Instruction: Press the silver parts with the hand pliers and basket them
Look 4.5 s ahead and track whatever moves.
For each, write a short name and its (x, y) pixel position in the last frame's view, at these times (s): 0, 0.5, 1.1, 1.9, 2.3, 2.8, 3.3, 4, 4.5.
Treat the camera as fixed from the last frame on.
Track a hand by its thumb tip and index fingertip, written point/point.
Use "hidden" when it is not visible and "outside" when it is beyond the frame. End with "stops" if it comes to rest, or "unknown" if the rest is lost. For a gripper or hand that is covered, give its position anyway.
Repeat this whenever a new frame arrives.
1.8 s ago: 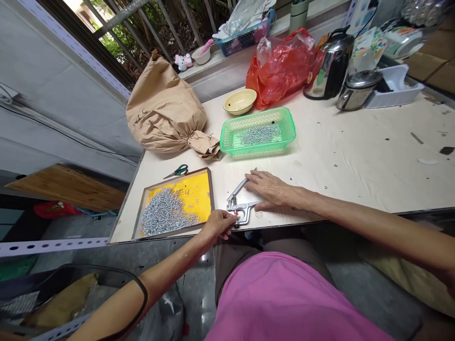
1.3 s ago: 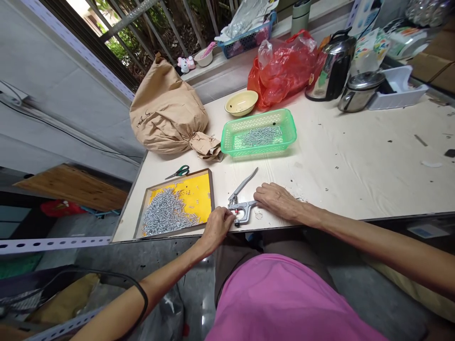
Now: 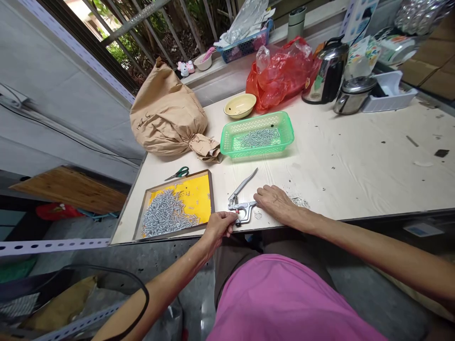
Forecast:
silver hand pliers: (244, 203) (244, 203) (243, 205) (256, 200) (255, 196) (242, 203) stops
left hand: (239, 214)/(236, 221) (242, 215)/(236, 223) (241, 215)/(235, 225) (256, 208)/(255, 192) (255, 200)/(255, 198) (273, 219)/(274, 207) (274, 225)/(274, 208) (193, 212)/(198, 205) (190, 211)/(194, 213)
right hand: (259, 201)/(259, 204) (257, 211)/(245, 184) (255, 208)/(248, 191) (265, 205)/(263, 194) (260, 198)/(262, 197) (263, 183)/(265, 183) (229, 215)/(230, 214) (228, 207)/(227, 210) (225, 208)/(227, 211)

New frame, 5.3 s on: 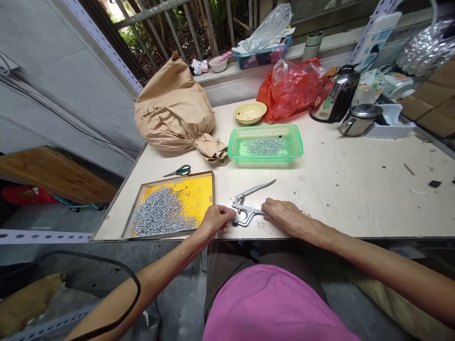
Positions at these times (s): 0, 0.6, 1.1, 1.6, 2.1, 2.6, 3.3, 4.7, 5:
silver hand pliers: (249, 207) (251, 205) (250, 207) (250, 208) (259, 206) (260, 204) (248, 210) (250, 216) (250, 216)
left hand: (237, 213)/(235, 218) (245, 213)/(241, 218) (247, 219)/(239, 224) (249, 219)/(239, 225) (261, 215)/(260, 196) (263, 206)/(260, 203) (281, 233)/(281, 214) (183, 213)/(185, 214) (185, 214)/(184, 219)
right hand: (267, 217)/(268, 215) (270, 209)/(270, 211) (268, 215)/(262, 195) (266, 213)/(260, 191) (268, 215)/(263, 196) (268, 204)/(268, 202) (268, 190)/(266, 190) (255, 173)/(251, 171) (261, 196)/(258, 195)

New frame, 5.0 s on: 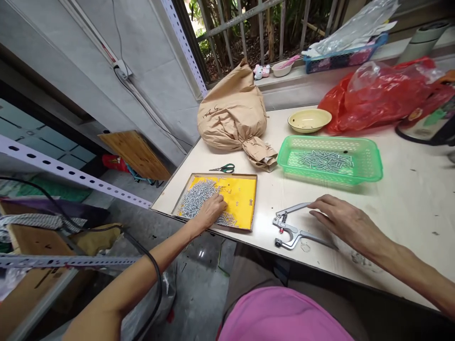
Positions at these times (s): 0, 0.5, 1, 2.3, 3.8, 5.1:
silver hand pliers: (296, 228) (294, 224) (295, 223) (294, 224) (310, 223) (294, 224)
small silver part: hidden (278, 224) (280, 232) (284, 236) hidden hidden
left hand: (225, 207)/(223, 211) (278, 224)/(277, 229) (285, 230)/(278, 236) (294, 239)/(276, 240) (314, 231)/(309, 226) (276, 251)/(281, 246)
right hand: (314, 212)/(308, 210) (317, 235)/(316, 238) (317, 235)/(317, 238) (318, 243)/(308, 200) (315, 229)/(317, 226) (272, 238)/(273, 241)

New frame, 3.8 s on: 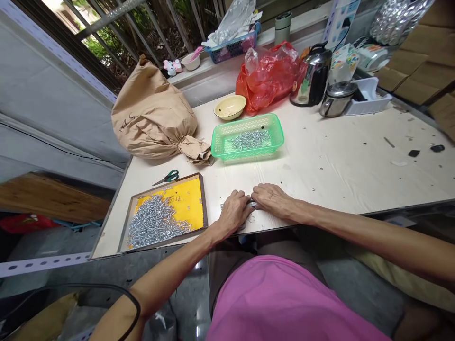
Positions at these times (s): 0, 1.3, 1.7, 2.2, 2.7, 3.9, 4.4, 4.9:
silver hand pliers: (250, 202) (238, 209) (239, 213) (239, 213) (239, 215) (236, 209) stops
left hand: (254, 207)/(250, 205) (220, 244)/(226, 236) (170, 216)/(172, 217) (170, 210)/(174, 214) (177, 212)/(180, 212) (236, 223)/(229, 230) stops
right hand: (255, 206)/(256, 201) (225, 230)/(226, 232) (218, 156)/(217, 157) (242, 175)/(238, 174) (252, 219)/(248, 218) (249, 211)/(250, 210) (248, 217)/(235, 189) (250, 216)/(241, 195)

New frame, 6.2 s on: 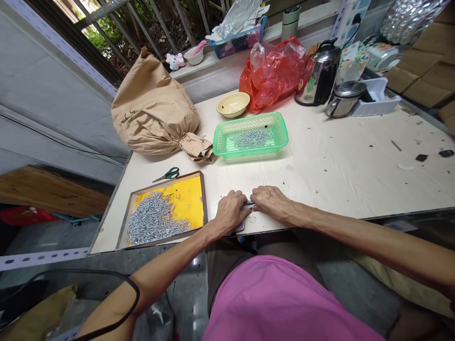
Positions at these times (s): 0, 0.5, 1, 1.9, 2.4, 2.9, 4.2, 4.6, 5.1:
silver hand pliers: (248, 205) (244, 203) (236, 214) (240, 219) (240, 219) (238, 214) (238, 212) (240, 212) (255, 206)
left hand: (250, 211)/(246, 206) (256, 219)/(256, 204) (276, 240)/(272, 218) (167, 222)/(173, 221) (176, 219)/(177, 222) (225, 221)/(223, 227) (237, 225)/(228, 233) (236, 224)/(234, 216) (253, 218)/(253, 198)
right hand: (254, 208)/(255, 205) (254, 204)/(256, 196) (241, 200)/(240, 199) (232, 147)/(233, 142) (247, 210)/(247, 211) (252, 218)/(251, 218) (250, 219)/(244, 195) (251, 218)/(243, 199) (260, 217)/(260, 203)

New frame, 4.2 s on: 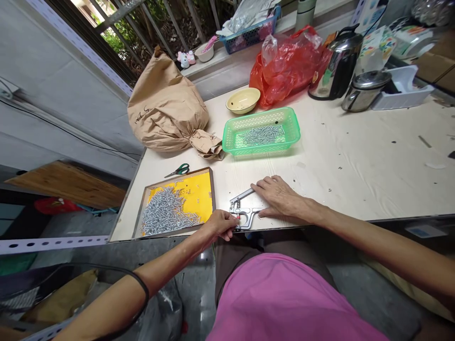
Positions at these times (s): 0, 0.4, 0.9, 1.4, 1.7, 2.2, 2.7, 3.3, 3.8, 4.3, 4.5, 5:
silver hand pliers: (247, 207) (248, 208) (263, 202) (261, 197) (258, 195) (244, 205) (245, 206) (249, 208) (247, 207) (247, 203) stops
small silver part: hidden hidden hidden hidden hidden hidden hidden hidden hidden (229, 210) (236, 212) (241, 216)
left hand: (246, 220)/(236, 227) (245, 219)/(242, 211) (261, 213)/(262, 193) (263, 201)/(257, 198) (263, 205)/(260, 191) (281, 232)/(277, 209) (194, 218)/(198, 215) (197, 219)/(197, 220) (195, 218)/(196, 222) (232, 214)/(230, 215) (241, 211)/(237, 214) (247, 213)/(242, 217)
right hand: (259, 214)/(253, 190) (259, 214)/(252, 194) (269, 213)/(269, 199) (265, 198)/(268, 199) (264, 198)/(263, 189) (248, 188)/(246, 187) (223, 211)/(225, 213) (251, 141)/(248, 135) (255, 203)/(254, 204) (260, 206)/(264, 209) (263, 204)/(265, 206) (265, 203)/(265, 205)

